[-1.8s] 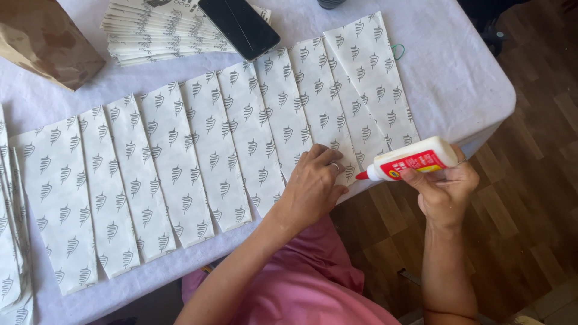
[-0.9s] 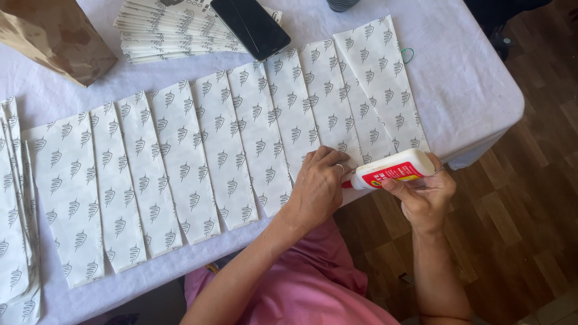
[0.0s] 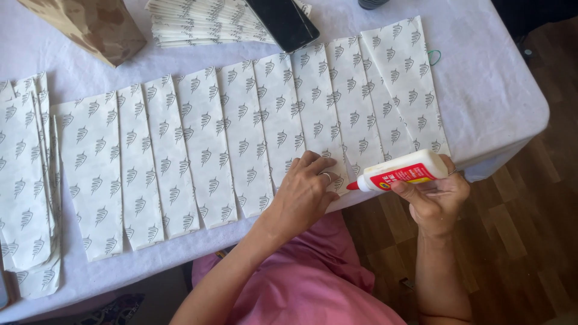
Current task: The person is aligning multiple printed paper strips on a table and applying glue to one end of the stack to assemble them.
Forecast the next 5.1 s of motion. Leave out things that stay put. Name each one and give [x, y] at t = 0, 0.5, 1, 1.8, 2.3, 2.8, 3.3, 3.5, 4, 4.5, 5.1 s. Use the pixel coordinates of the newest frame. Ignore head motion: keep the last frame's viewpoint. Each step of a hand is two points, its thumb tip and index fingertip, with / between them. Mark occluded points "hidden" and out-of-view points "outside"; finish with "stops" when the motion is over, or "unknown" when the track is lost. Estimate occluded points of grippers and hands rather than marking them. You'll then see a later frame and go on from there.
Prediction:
white glue bottle: [402, 173] [387, 177] [372, 177] [371, 174] [337, 185] [353, 184] [392, 178] [359, 179] [317, 187] [335, 183] [340, 182]
left hand: [337, 195]/[333, 182] [338, 201]/[336, 180] [317, 184]/[331, 179] [301, 195]/[293, 198] [303, 212]/[298, 194] [300, 191]/[302, 192] [278, 190]/[292, 181] [253, 194]/[256, 206] [271, 223]/[265, 202] [264, 203]/[266, 201] [253, 205]/[262, 198]
right hand: [395, 181]/[413, 168] [381, 189]/[400, 171] [365, 186]/[383, 172] [369, 182]/[385, 163] [333, 198]/[349, 175] [347, 193]/[364, 179] [391, 183]/[407, 170] [356, 185]/[374, 171] [313, 202]/[329, 177] [330, 194]/[349, 177] [335, 188]/[354, 174]

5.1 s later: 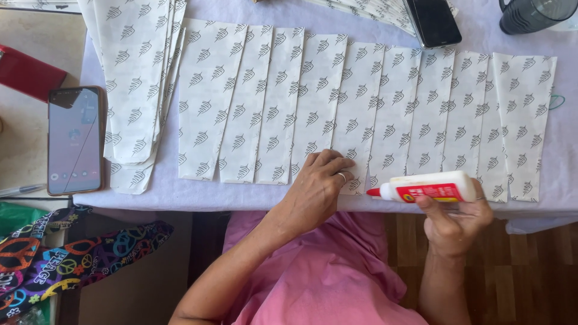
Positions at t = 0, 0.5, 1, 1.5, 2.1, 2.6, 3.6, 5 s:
white glue bottle: [427, 189] [379, 179] [352, 174] [355, 176] [376, 176] [317, 168] [333, 170] [295, 161]
left hand: [340, 181]/[349, 177] [307, 191]/[307, 175] [306, 197]/[305, 175] [300, 175]/[308, 174] [276, 163]/[283, 157] [268, 195]/[269, 171] [257, 172]/[268, 169] [230, 180]/[233, 166]
right hand: [421, 192]/[445, 186] [372, 192]/[400, 173] [348, 189]/[369, 169] [348, 190]/[372, 171] [371, 183]/[391, 171] [310, 184]/[332, 163] [326, 184]/[349, 165] [289, 174]/[310, 152]

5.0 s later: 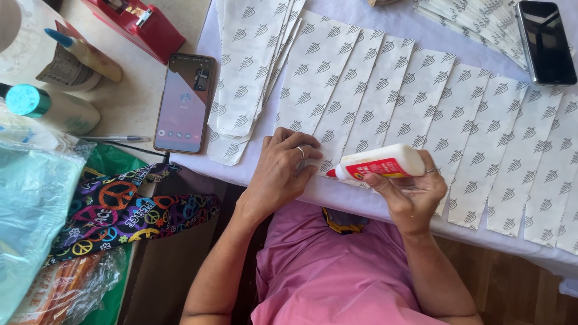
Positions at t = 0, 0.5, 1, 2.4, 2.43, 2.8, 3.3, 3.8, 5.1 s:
white glue bottle: [379, 165] [382, 167] [358, 162] [340, 150] [342, 151] [329, 149] [347, 150] [561, 196] outside
left hand: [314, 170]/[321, 158] [306, 159]/[320, 159] [307, 159]/[320, 162] [275, 166]/[280, 149] [275, 166]/[280, 149] [279, 160]/[280, 147] [268, 157]/[280, 148] [275, 152]/[284, 141] outside
right hand: [371, 177]/[397, 160] [376, 179]/[399, 163] [348, 174]/[372, 156] [330, 163]/[350, 143] [332, 163]/[353, 143] [318, 161]/[340, 143] [337, 165]/[360, 145] outside outside

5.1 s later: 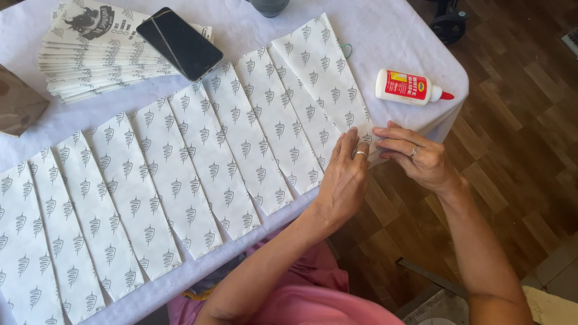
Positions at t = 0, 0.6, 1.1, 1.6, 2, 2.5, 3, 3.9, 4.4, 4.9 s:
left hand: [364, 162]/[365, 148] [368, 161]/[361, 162] [360, 155]/[357, 150] [367, 153]/[357, 141] [355, 158]/[355, 151] [365, 161]/[357, 144] [352, 162]/[363, 145] [339, 179]/[336, 169] [340, 179]/[335, 183] [335, 173]/[331, 179]
right hand: [377, 151]/[374, 143] [380, 147]/[379, 147] [366, 143]/[380, 134] [370, 140]/[382, 136] [359, 150]/[380, 135] [370, 137]/[381, 135] [377, 134]/[378, 133] [353, 169]/[350, 158] [357, 166]/[354, 166] [350, 163]/[358, 165]

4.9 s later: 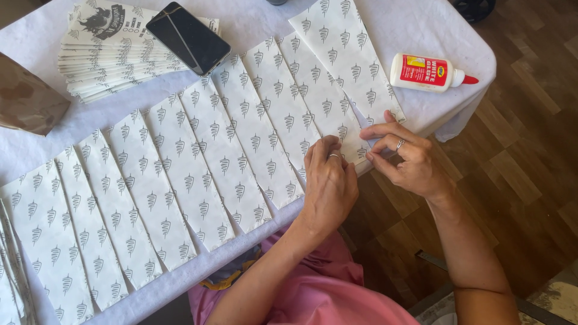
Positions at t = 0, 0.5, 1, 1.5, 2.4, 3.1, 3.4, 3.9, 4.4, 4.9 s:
left hand: [348, 165]/[344, 170] [346, 166]/[346, 162] [350, 164]/[345, 152] [354, 162]/[348, 148] [328, 189]/[341, 172] [326, 192]/[323, 190] [325, 189]/[323, 194] [323, 185]/[321, 186] [318, 184]/[322, 178] [323, 185]/[321, 177]
right hand: [363, 154]/[372, 156] [361, 145]/[367, 140] [362, 142]/[366, 141] [358, 144]/[364, 141] [355, 154]/[342, 147] [338, 181]/[334, 176] [340, 178]/[338, 179] [330, 177]/[339, 171] [330, 170]/[330, 162] [333, 165]/[330, 161]

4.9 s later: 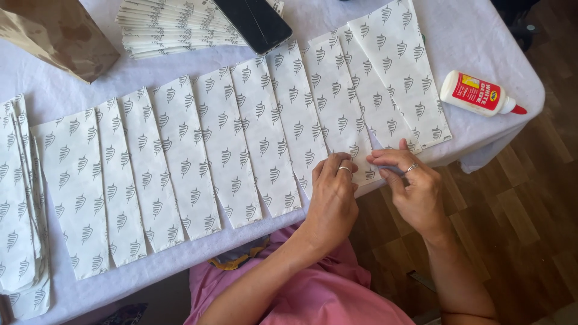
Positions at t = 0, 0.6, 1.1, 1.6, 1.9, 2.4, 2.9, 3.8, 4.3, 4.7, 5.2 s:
printed paper strip: [296, 113] [296, 113] [296, 113] [306, 119] [308, 119] [308, 117] [309, 117] [304, 121] [308, 112] stops
left hand: [354, 186]/[355, 177] [363, 184]/[359, 172] [336, 196]/[347, 185] [327, 204]/[327, 196] [330, 204]/[328, 205] [326, 194]/[322, 201] [324, 194]/[325, 193] [323, 202]/[327, 194] [287, 216]/[284, 207] [289, 219]/[290, 219] [290, 209]/[288, 216]
right hand: [375, 167]/[374, 162] [369, 168]/[374, 163] [363, 176]/[359, 167] [341, 196]/[337, 188] [346, 196]/[345, 193] [343, 187]/[347, 188] [339, 183]/[344, 178] [343, 181]/[338, 178] [298, 218]/[292, 202] [308, 211]/[304, 206] [302, 204]/[307, 206]

